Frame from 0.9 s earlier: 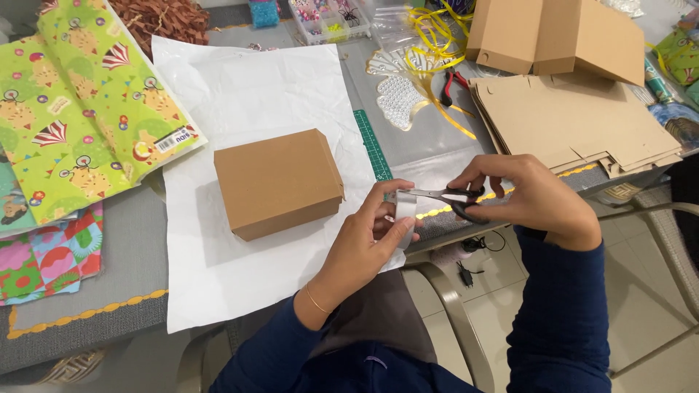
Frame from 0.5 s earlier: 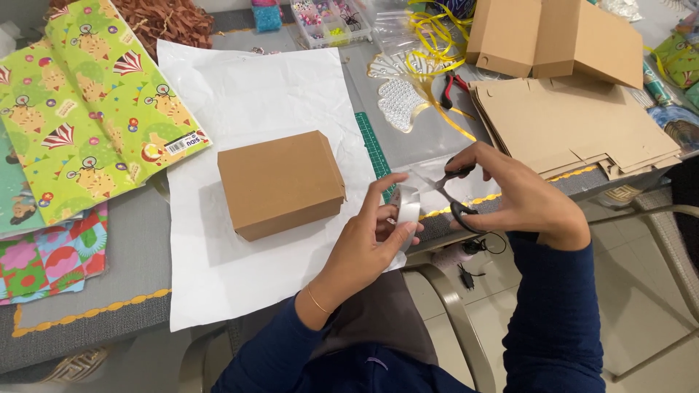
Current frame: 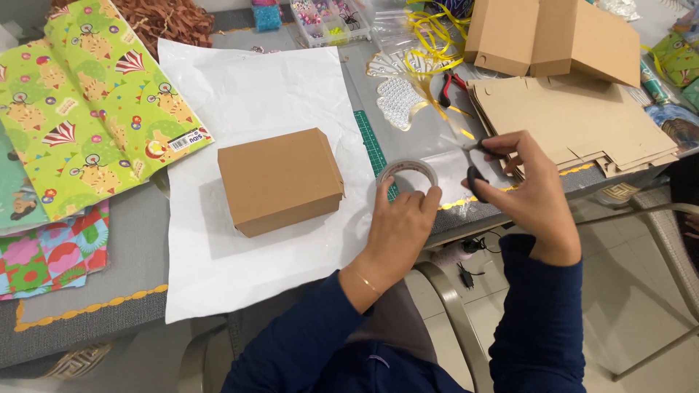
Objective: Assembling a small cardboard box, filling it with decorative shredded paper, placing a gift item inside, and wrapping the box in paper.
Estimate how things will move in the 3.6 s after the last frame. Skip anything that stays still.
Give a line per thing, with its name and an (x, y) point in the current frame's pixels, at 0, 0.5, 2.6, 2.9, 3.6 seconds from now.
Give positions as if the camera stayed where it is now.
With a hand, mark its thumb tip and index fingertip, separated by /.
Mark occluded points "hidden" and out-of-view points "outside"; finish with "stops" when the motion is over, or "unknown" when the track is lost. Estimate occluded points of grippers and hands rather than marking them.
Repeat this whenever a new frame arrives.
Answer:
black-handled scissors: (477, 164) (455, 210) (414, 152) stops
small piece of clear tape: hidden (407, 193) (309, 226) (307, 227) (344, 223)
left hand: (412, 211)/(432, 194) (402, 195)/(403, 191) (295, 228)/(304, 225) (294, 231)/(302, 231) (294, 259)/(259, 217)
right hand: (471, 179)/(487, 146) (450, 232)/(452, 197) unknown

